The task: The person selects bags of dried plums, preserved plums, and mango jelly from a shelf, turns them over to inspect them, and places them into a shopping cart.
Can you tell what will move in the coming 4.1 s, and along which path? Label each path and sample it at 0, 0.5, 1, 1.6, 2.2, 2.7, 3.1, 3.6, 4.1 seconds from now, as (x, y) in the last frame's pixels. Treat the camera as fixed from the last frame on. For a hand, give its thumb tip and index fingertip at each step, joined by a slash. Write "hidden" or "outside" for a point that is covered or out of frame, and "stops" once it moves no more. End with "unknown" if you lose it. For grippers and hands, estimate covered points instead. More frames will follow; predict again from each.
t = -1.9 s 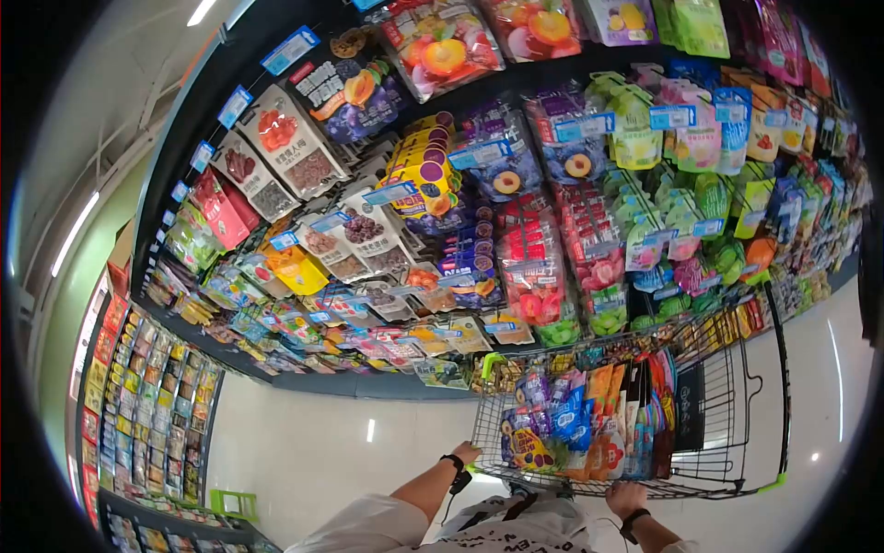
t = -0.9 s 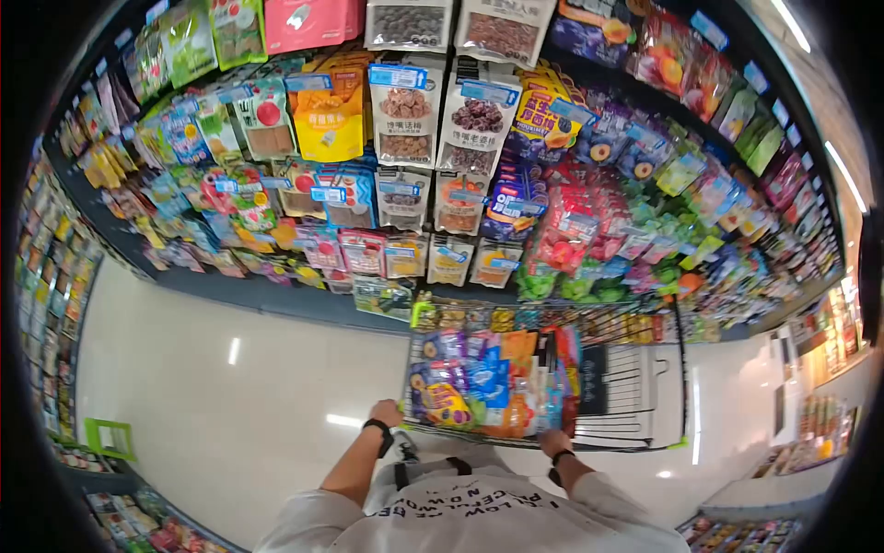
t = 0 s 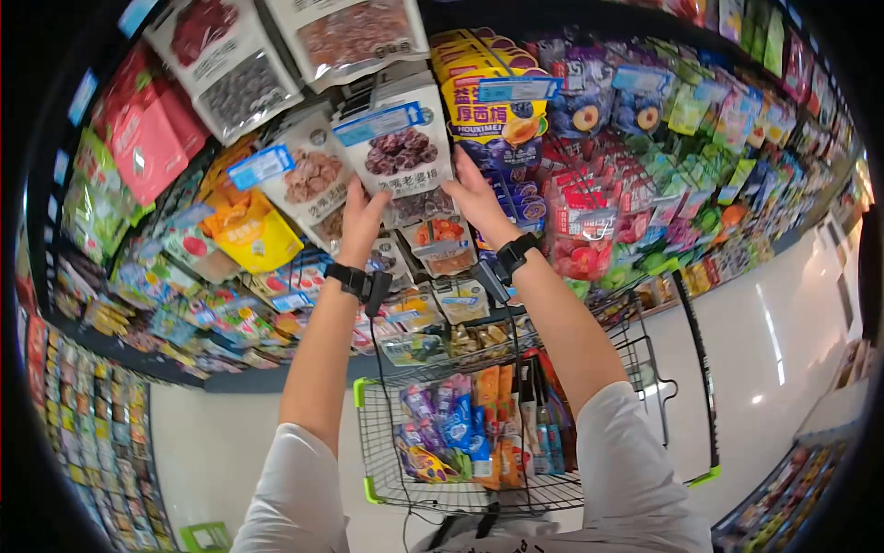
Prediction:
white bag of dark dried plums: (405, 159) (407, 172) (412, 219) (416, 490) (404, 508) (432, 541) (434, 531) (433, 551) (428, 550)
white bag of dark dried plums: hidden hidden hidden (366, 486) (340, 516) (359, 544) (338, 540) (358, 552) (375, 539)
left hand: (387, 188)/(371, 165) (389, 188)/(383, 181) (400, 248)/(393, 233) (393, 517)/(391, 494) (356, 539)/(350, 517) outside/(356, 544) outside/(328, 543) outside (374, 545)/(389, 527)
right hand: (442, 181)/(455, 145) (426, 193)/(446, 150) (427, 257)/(449, 209) (436, 511)/(435, 485) (430, 535)/(429, 505) outside/(455, 537) outside/(452, 521) outside/(406, 552) outside/(409, 548)

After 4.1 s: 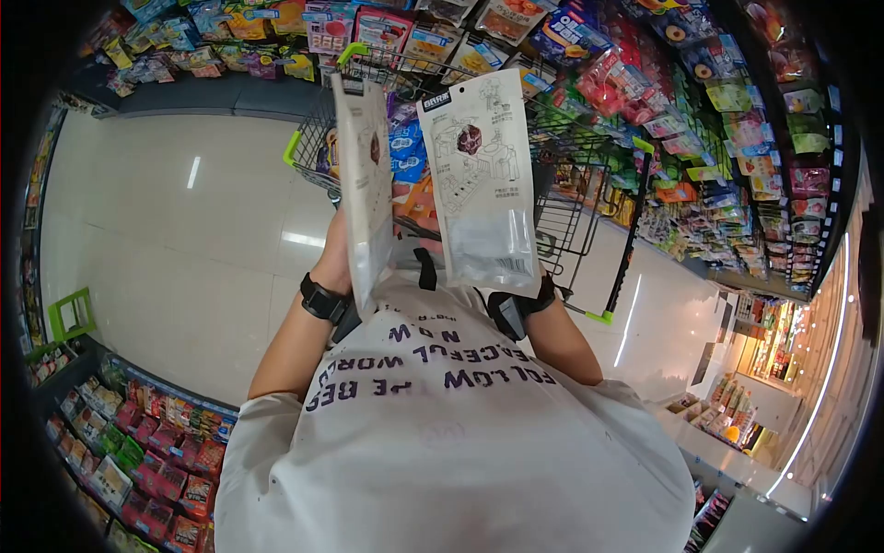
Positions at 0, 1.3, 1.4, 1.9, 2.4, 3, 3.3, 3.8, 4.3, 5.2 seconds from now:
white bag of dark dried plums: (481, 182) (452, 170) (446, 165) (460, 158) (456, 152) (469, 151) (471, 162) (457, 167) (462, 164) (441, 156)
white bag of dark dried plums: (363, 187) (370, 155) (375, 154) (377, 151) (350, 136) (345, 134) (334, 147) (348, 177) (351, 172) (406, 157)
left hand: (367, 189)/(388, 176) (340, 150)/(386, 145) (345, 154)/(386, 148) (385, 202)/(383, 167) (330, 172)/(333, 153) (322, 183)/(318, 162) (302, 180)/(302, 158) (306, 202)/(311, 179) (309, 204)/(311, 174) (373, 178)/(403, 180)
right hand: (499, 187)/(439, 186) (511, 176)/(470, 169) (502, 178)/(465, 172) (501, 191)/(485, 175) (484, 199)/(476, 177) (494, 205)/(492, 182) (502, 201)/(495, 181) (489, 198)/(479, 180) (479, 203)/(477, 178) (435, 201)/(402, 179)

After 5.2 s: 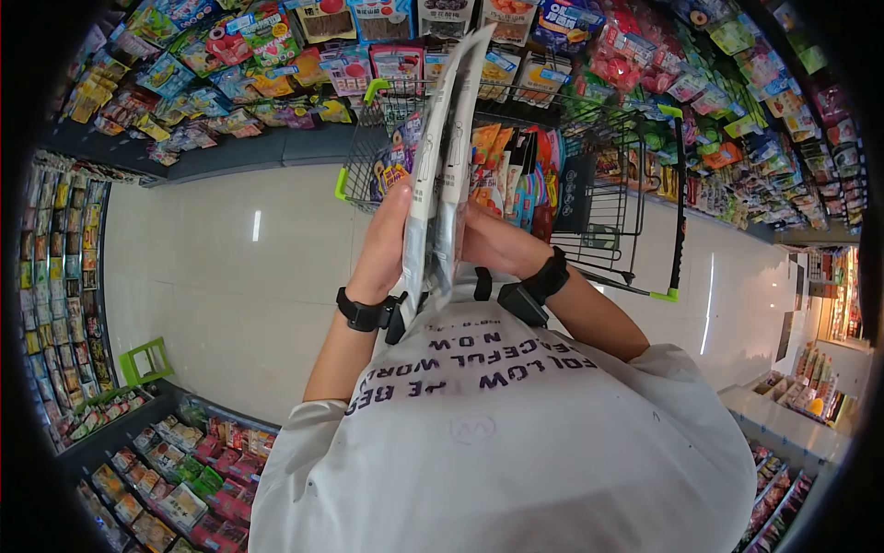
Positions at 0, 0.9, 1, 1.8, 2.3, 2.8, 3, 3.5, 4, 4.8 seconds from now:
white bag of dark dried plums: (459, 159) (500, 151) (508, 145) (491, 113) (401, 122) (407, 147) (408, 138) (390, 121) (401, 123) (401, 123)
white bag of dark dried plums: (428, 166) (407, 173) (397, 160) (399, 109) hidden hidden hidden hidden hidden hidden
left hand: (402, 189)/(432, 188) (419, 207)/(417, 193) (405, 193)/(403, 182) (400, 127)/(390, 123) (391, 136)/(393, 136) (365, 149)/(383, 132) (380, 136)/(388, 110) (393, 113)/(389, 116) (395, 53)/(402, 44) outside
right hand: (460, 198)/(432, 187) (520, 182)/(514, 169) (529, 179)/(529, 159) (520, 141)/(510, 133) (432, 133)/(431, 134) (420, 154)/(433, 133) (422, 144)/(437, 145) (395, 121)/(400, 129) (430, 105)/(434, 113) outside

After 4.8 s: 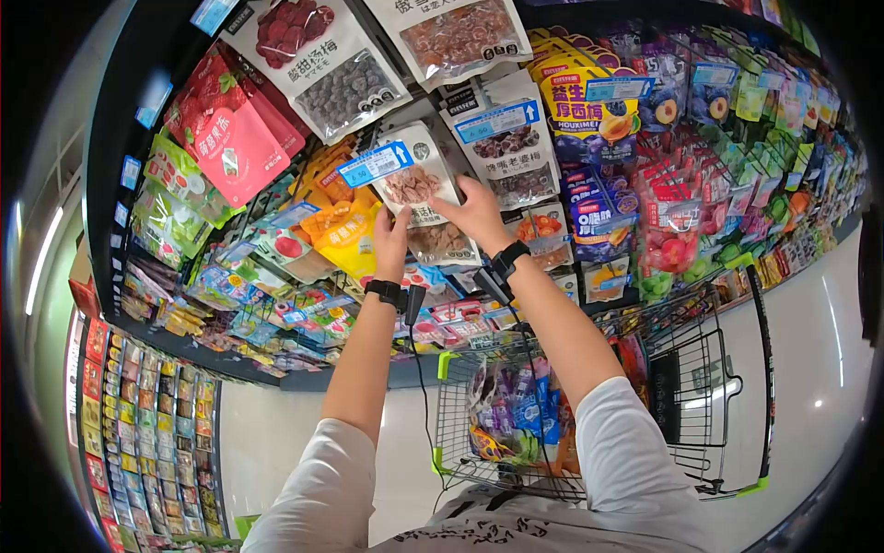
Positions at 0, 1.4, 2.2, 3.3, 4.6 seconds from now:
white bag of tan preserved plums: (424, 198) (441, 424) (411, 431) (443, 432) (413, 444)
white bag of tan preserved plums: hidden (366, 422) (332, 435) (330, 434) (315, 441)
left hand: (407, 208)/(401, 196) (364, 439)/(374, 428) (326, 448)/(339, 438) (322, 465)/(317, 441) (325, 464)/(345, 454)
right hand: (431, 207)/(446, 179) (435, 437)/(441, 418) (408, 461)/(405, 443) (429, 496)/(442, 464) (398, 480)/(376, 468)

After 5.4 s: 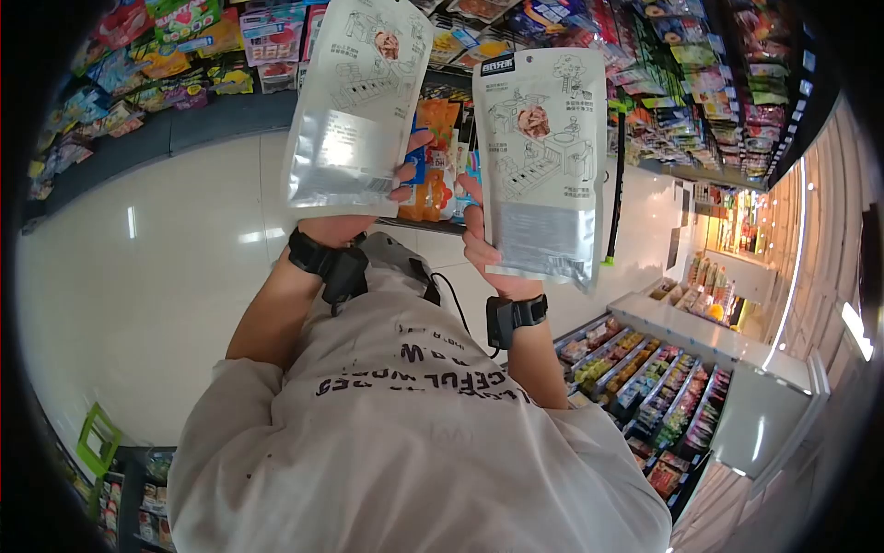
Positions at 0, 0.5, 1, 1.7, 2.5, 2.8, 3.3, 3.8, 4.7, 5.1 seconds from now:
white bag of tan preserved plums: (541, 166) (585, 180) (585, 158) (462, 124) (493, 124) (518, 125) (522, 124) (461, 158) (411, 222) (396, 156)
white bag of tan preserved plums: (359, 104) (446, 111) (465, 138) (311, 166) (499, 81) (553, 128) (553, 138) (510, 41) (421, 185) hidden
left hand: (348, 129)/(406, 113) (418, 112)/(473, 109) (438, 145)/(486, 131) (315, 196)/(294, 173) (492, 178)/(463, 136) (573, 246)/(592, 188) (557, 255)/(587, 207) (473, 210)/(418, 150) (377, 251)/(346, 216) (389, 161)/(377, 128)
right hand: (523, 192)/(462, 180) (589, 196)/(543, 164) (596, 180)/(547, 154) (506, 154)/(475, 125) (530, 147)/(498, 118) (525, 147)/(491, 128) (528, 156)/(497, 131) (512, 213)/(515, 171) (486, 197)/(471, 139) (418, 169)/(427, 171)

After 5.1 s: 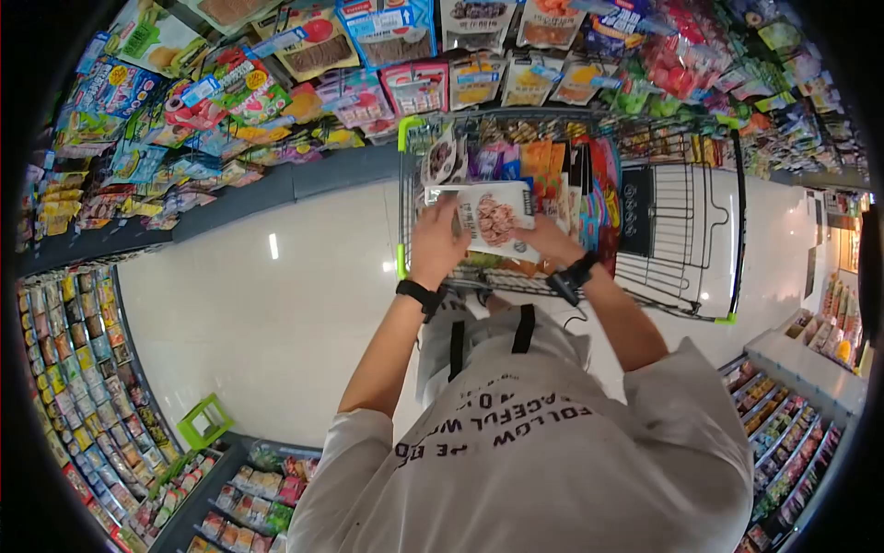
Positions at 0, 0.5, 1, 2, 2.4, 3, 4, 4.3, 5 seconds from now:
white bag of tan preserved plums: (483, 221) (439, 223) (434, 208) (436, 207) (436, 207) (436, 207) hidden hidden hidden
yellow mango jelly pouch: outside outside outside outside outside outside (408, 120) (459, 164) (552, 179)
yellow mango jelly pouch: hidden hidden hidden hidden hidden hidden hidden (392, 155) (453, 212)
left hand: (469, 233)/(451, 200) (433, 207)/(422, 204) (430, 188)/(436, 204) (407, 211)/(410, 210) (283, 185)/(290, 178) outside (372, 124)/(371, 115) (405, 181)/(416, 168) (484, 306)/(462, 272)
right hand: (508, 233)/(523, 230) (446, 228)/(454, 230) (444, 221)/(450, 222) (493, 226)/(489, 225) (545, 76)/(532, 80) outside (412, 129)/(432, 97) (507, 179)/(492, 150) (615, 234)/(604, 202)

